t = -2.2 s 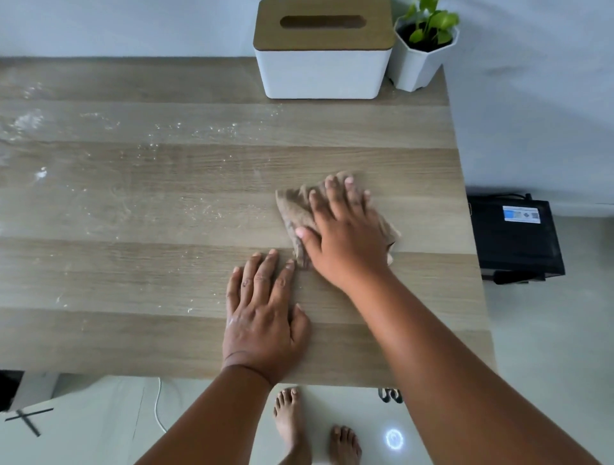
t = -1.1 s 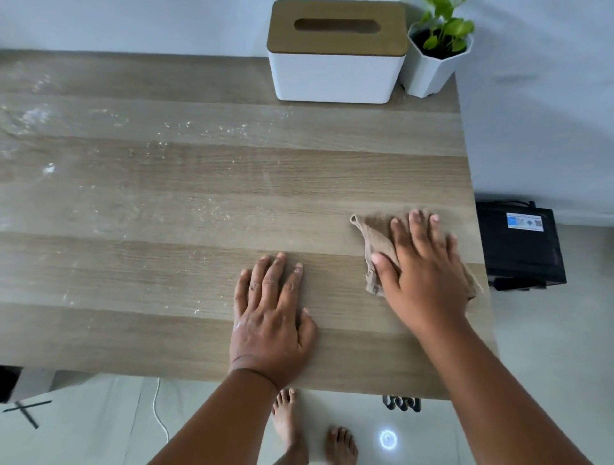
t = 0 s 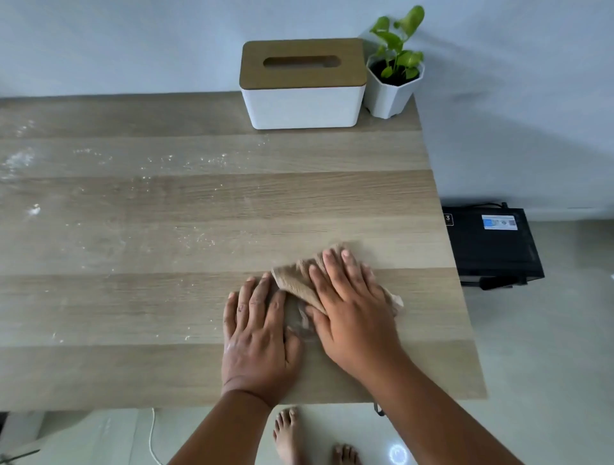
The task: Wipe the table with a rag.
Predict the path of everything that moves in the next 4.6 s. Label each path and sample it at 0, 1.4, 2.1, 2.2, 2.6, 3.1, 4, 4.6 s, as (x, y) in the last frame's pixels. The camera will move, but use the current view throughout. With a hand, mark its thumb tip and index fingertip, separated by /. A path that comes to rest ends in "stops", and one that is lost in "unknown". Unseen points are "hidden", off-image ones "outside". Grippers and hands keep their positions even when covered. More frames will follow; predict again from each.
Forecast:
beige rag: (334, 291) (361, 315) (356, 324) (344, 336) (192, 354) (257, 334) (170, 271) (199, 242)
left hand: (288, 331)/(279, 288) (287, 331)/(279, 290) (401, 314)/(374, 269) (395, 333)/(357, 282) (243, 327)/(201, 285) (301, 339)/(281, 291) (211, 263)/(189, 226) (228, 243)/(235, 211)
right hand: (313, 306)/(318, 267) (414, 335)/(410, 302) (425, 342)/(419, 300) (419, 338)/(416, 303) (367, 305)/(376, 277) (324, 241)/(333, 214) (321, 233)/(332, 206) (322, 236)/(334, 209)

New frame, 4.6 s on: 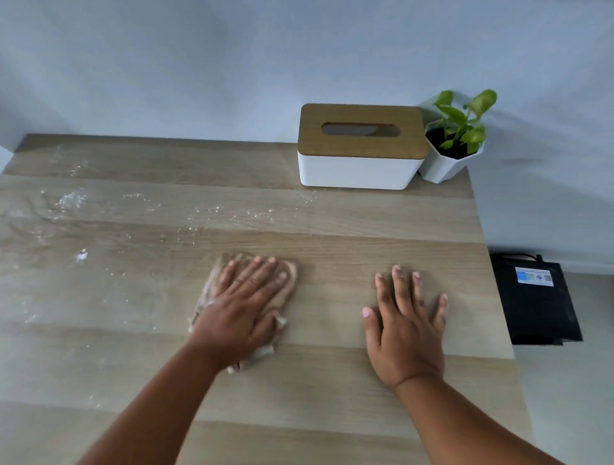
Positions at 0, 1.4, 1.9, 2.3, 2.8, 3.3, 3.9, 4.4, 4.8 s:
beige rag: (245, 307) (280, 242) (295, 325) (252, 224) (236, 311) (266, 242) (284, 383) (165, 455) (122, 399)
left hand: (274, 311)/(282, 274) (311, 247)/(315, 214) (324, 342)/(335, 300) (286, 215)/(269, 188) (274, 319)/(267, 273) (295, 244)/(291, 211) (319, 392)/(318, 340) (206, 454)/(195, 396) (190, 388)/(151, 332)
right hand: (371, 309)/(382, 278) (373, 306)/(384, 273) (380, 318)/(383, 278) (382, 315)/(386, 275) (378, 316)/(383, 278) (377, 316)/(386, 278) (376, 314)/(379, 286) (316, 335)/(318, 314) (269, 310)/(285, 277)

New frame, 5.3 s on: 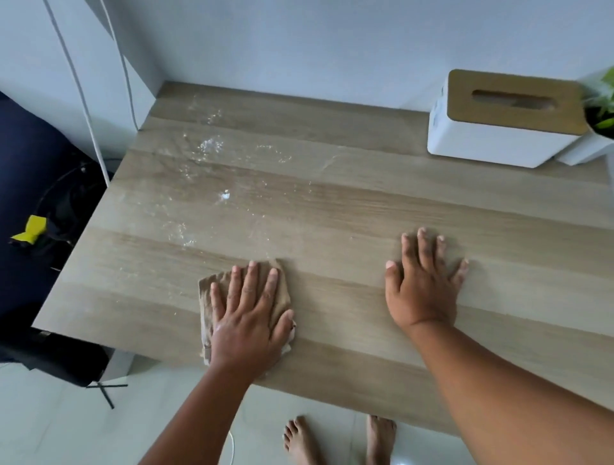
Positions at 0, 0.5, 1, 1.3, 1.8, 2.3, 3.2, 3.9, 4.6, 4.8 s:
beige rag: (247, 314) (292, 298) (307, 227) (279, 235) (320, 207) (332, 172) (347, 190) (354, 158) (325, 160) (335, 183)
left hand: (287, 313)/(271, 273) (320, 312)/(331, 279) (341, 223)/(336, 194) (305, 233)/(311, 205) (346, 212)/(355, 191) (366, 171)/(363, 143) (376, 201)/(382, 171) (386, 162)/(387, 135) (357, 158)/(351, 131) (365, 184)/(364, 154)

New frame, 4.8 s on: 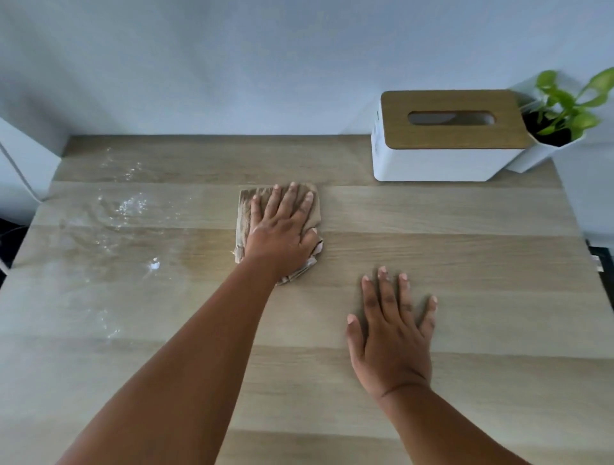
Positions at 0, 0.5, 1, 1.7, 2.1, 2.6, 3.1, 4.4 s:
beige rag: (279, 231) (281, 347) (230, 460) outside (84, 435) (148, 376) (95, 345) (113, 351)
left hand: (312, 229)/(307, 194) (320, 347)/(309, 297) (271, 451)/(265, 390) outside/(176, 415) (145, 420)/(113, 365) (188, 377)/(188, 330) (132, 325)/(121, 286) (152, 345)/(149, 301)
right hand: (357, 318)/(372, 280) (358, 328)/(364, 287) (335, 349)/(337, 323) (269, 362)/(277, 328) (240, 346)/(266, 303) (244, 346)/(271, 302) stops

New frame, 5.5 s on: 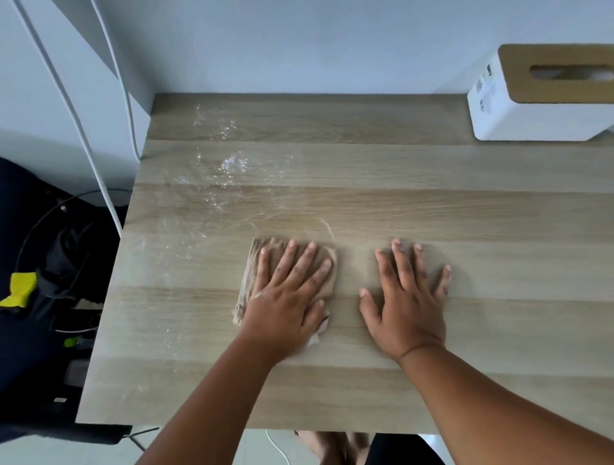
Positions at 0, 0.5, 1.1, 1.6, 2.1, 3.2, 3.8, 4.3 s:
beige rag: (287, 290) (285, 254) (261, 266) (263, 326) (308, 267) (309, 329) (153, 369) (167, 396)
left hand: (318, 302)/(322, 263) (321, 251)/(311, 214) (298, 260)/(283, 220) (296, 334)/(302, 293) (344, 265)/(334, 228) (345, 329)/(337, 287) (180, 340)/(149, 308) (202, 377)/(183, 334)
right hand: (365, 291)/(383, 253) (365, 291)/(385, 251) (366, 290)/(385, 250) (375, 291)/(384, 253) (377, 290)/(387, 252) (375, 290)/(380, 257) (352, 310)/(358, 270) (344, 303)/(348, 262)

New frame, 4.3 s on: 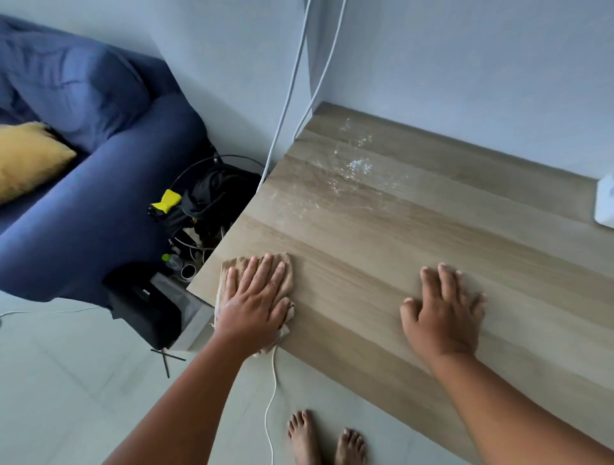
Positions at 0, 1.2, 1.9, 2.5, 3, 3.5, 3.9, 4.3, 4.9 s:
beige rag: (254, 301) (302, 234) (302, 218) (282, 222) (285, 255) (247, 262) (284, 227) (320, 264) (371, 239)
left hand: (284, 300)/(280, 267) (340, 224)/(319, 198) (338, 221)/(329, 192) (310, 233)/(310, 201) (310, 263)/(315, 233) (278, 253)/(262, 226) (316, 224)/(305, 196) (353, 277)/(350, 238) (395, 258)/(406, 229)

